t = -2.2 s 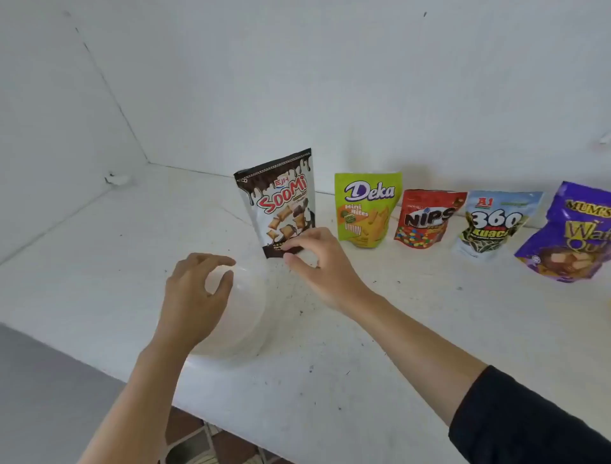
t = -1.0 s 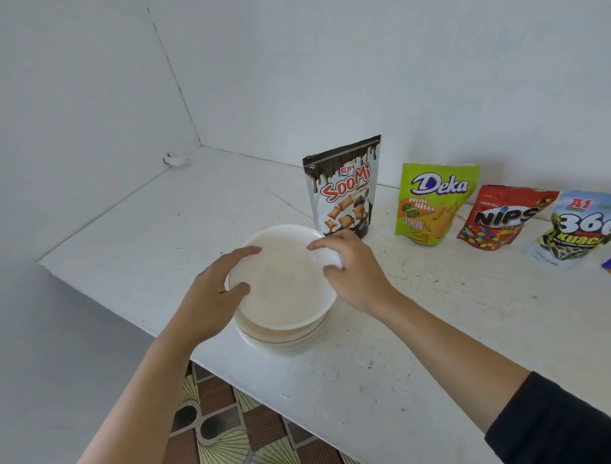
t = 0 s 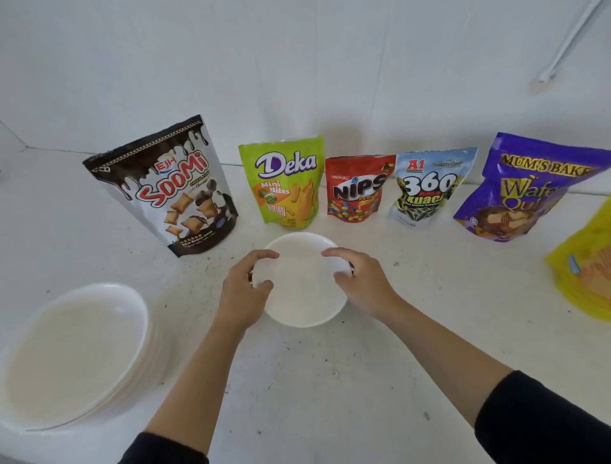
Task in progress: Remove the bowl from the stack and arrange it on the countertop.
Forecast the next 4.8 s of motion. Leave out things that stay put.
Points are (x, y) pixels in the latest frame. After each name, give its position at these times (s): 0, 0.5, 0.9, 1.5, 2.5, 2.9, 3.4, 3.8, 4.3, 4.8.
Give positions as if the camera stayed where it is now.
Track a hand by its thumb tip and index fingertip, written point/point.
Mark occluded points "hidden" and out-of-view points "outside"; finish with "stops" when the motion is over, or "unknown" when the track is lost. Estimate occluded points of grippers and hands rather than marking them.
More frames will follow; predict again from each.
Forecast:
shallow white bowl: (76, 354) (76, 354) (76, 354) (86, 346) (199, 256) (406, 264) (422, 287) (417, 283) (412, 283) (412, 283)
left hand: (268, 285)/(280, 253) (262, 272)/(265, 246) (164, 265)/(165, 252) (34, 386)/(38, 349) (131, 274)/(143, 219) (349, 273)/(368, 226) (387, 298)/(396, 262) (385, 285)/(392, 258) (331, 246)/(337, 247) (28, 362)/(28, 340)
right hand: (342, 275)/(323, 254) (325, 268)/(314, 251) (197, 254)/(187, 243) (130, 354)/(119, 312) (259, 267)/(225, 222) (450, 275)/(441, 245) (462, 297)/(448, 268) (450, 290)/(440, 265) (379, 237)/(377, 234) (105, 338)/(90, 325)

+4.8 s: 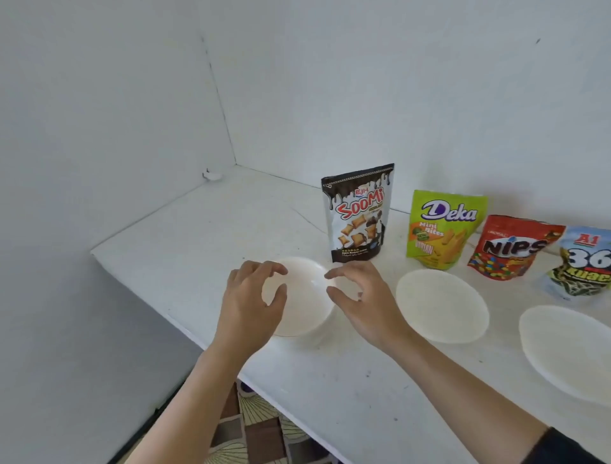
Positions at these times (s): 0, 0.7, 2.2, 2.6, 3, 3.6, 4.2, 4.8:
shallow white bowl: (294, 296) (296, 299) outside outside outside outside stops
left hand: (282, 287)/(285, 274) (264, 303)/(267, 285) outside outside outside outside (443, 295)/(448, 302) (261, 290)/(263, 280)
right hand: (328, 289)/(323, 277) (324, 298)/(319, 277) outside outside outside outside (510, 306)/(506, 296) (313, 282)/(311, 273)

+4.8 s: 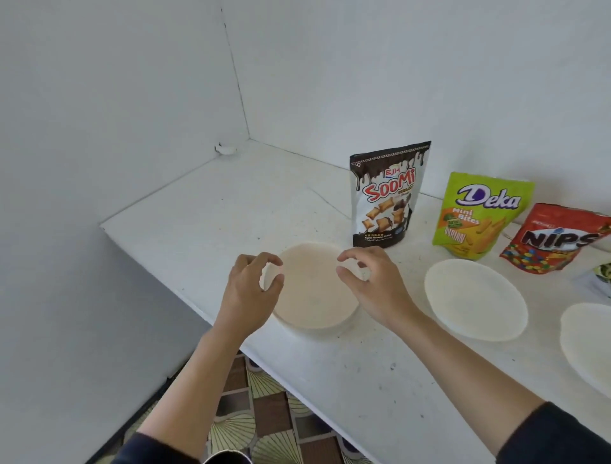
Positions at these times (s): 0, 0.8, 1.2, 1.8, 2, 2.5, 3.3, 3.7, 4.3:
deep white bowl: (312, 286) (316, 284) (314, 286) (355, 260) (417, 292) (461, 390) (459, 402) stops
left hand: (281, 274)/(283, 264) (277, 282)/(285, 258) (267, 281)/(282, 258) (300, 243)/(325, 219) (359, 259)/(387, 245) (401, 339)/(431, 342) (426, 343)/(441, 336) (337, 274)/(344, 268) (277, 289)/(285, 271)
right hand: (339, 269)/(336, 259) (360, 279)/(345, 254) (363, 281)/(345, 255) (411, 268)/(387, 232) (473, 300)/(446, 270) (513, 393)/(487, 359) (480, 374)/(476, 343) (391, 276)/(390, 265) (350, 292)/(340, 269)

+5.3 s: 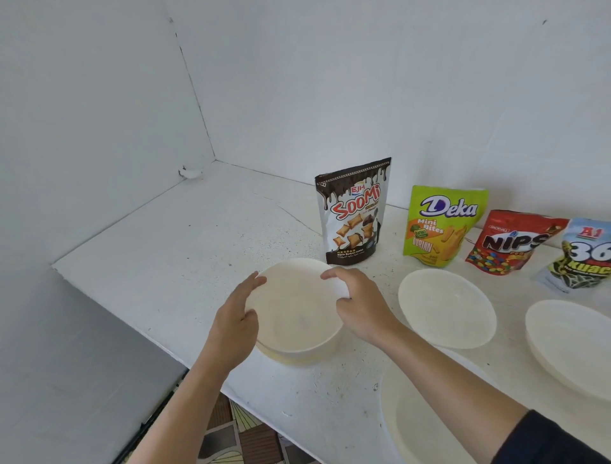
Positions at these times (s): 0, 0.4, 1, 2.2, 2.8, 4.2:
deep white bowl: (297, 305) (368, 295) outside outside stops
deep white bowl: (296, 356) (296, 356) (296, 356) (296, 356) (296, 356) (496, 320)
left hand: (243, 316)/(265, 276) (309, 293)/(335, 252) (573, 442)/outside (578, 405)/(607, 402) (281, 310)/(288, 301) (435, 328)/(454, 285)
right hand: (347, 302)/(321, 273) (425, 300)/(395, 266) outside outside (353, 306)/(349, 299) (560, 329)/(535, 293)

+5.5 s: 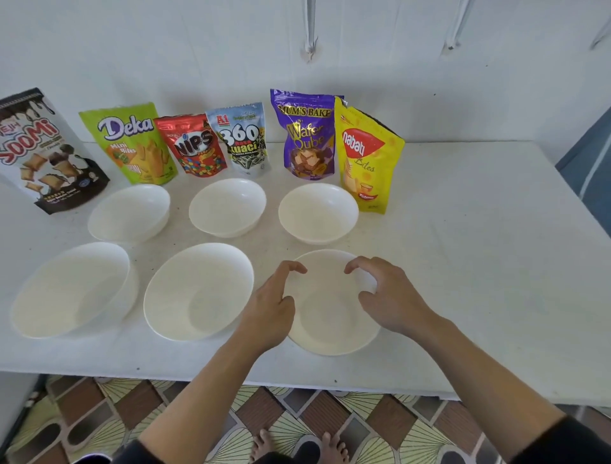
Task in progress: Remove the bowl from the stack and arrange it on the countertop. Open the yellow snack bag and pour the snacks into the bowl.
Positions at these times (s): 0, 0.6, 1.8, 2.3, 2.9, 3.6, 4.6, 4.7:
deep white bowl: (330, 302) (329, 285) (329, 285) (329, 285) hidden hidden hidden hidden
yellow Nabati snack bag: (367, 158) (367, 158) (390, 123) (207, 147) outside outside outside outside
left hand: (280, 301)/(305, 273) (307, 214)/(313, 201) (394, 48)/(395, 53) (140, 45)/(149, 53) outside outside outside outside
right hand: (366, 293)/(344, 272) (357, 203)/(359, 190) (433, 53)/(428, 49) (203, 33)/(195, 36) outside outside outside outside

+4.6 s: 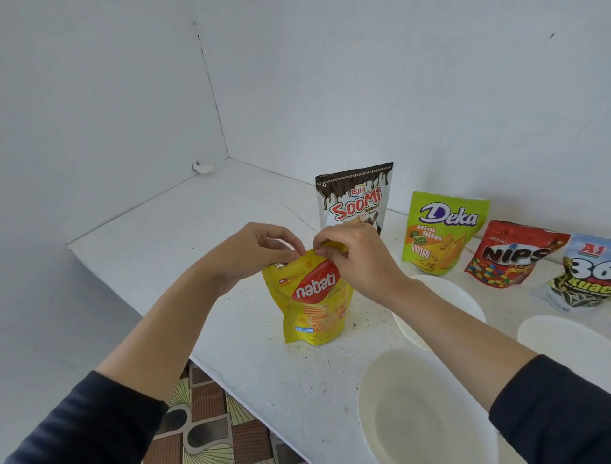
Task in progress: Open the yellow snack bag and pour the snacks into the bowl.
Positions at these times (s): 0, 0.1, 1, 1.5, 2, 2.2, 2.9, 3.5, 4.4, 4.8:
yellow Nabati snack bag: (312, 298) (312, 297) (315, 309) (331, 315) (324, 310) (320, 300) (322, 301) (327, 271) (366, 248) (366, 262)
left hand: (297, 254)/(303, 255) (295, 258)/(302, 255) (305, 262)/(308, 266) (309, 273)/(322, 274) (320, 269)/(334, 261) (290, 253)/(318, 243) (285, 247)/(308, 241) (306, 282)/(306, 268) (320, 258)/(317, 241) (312, 263)/(313, 245)
right hand: (317, 246)/(314, 250) (317, 247)/(314, 250) (316, 258)/(317, 260) (335, 264)/(336, 267) (334, 273)/(332, 270) (346, 273)/(349, 274) (339, 276)/(347, 274) (340, 212)/(337, 209) (396, 196)/(403, 182) (379, 217)/(384, 203)

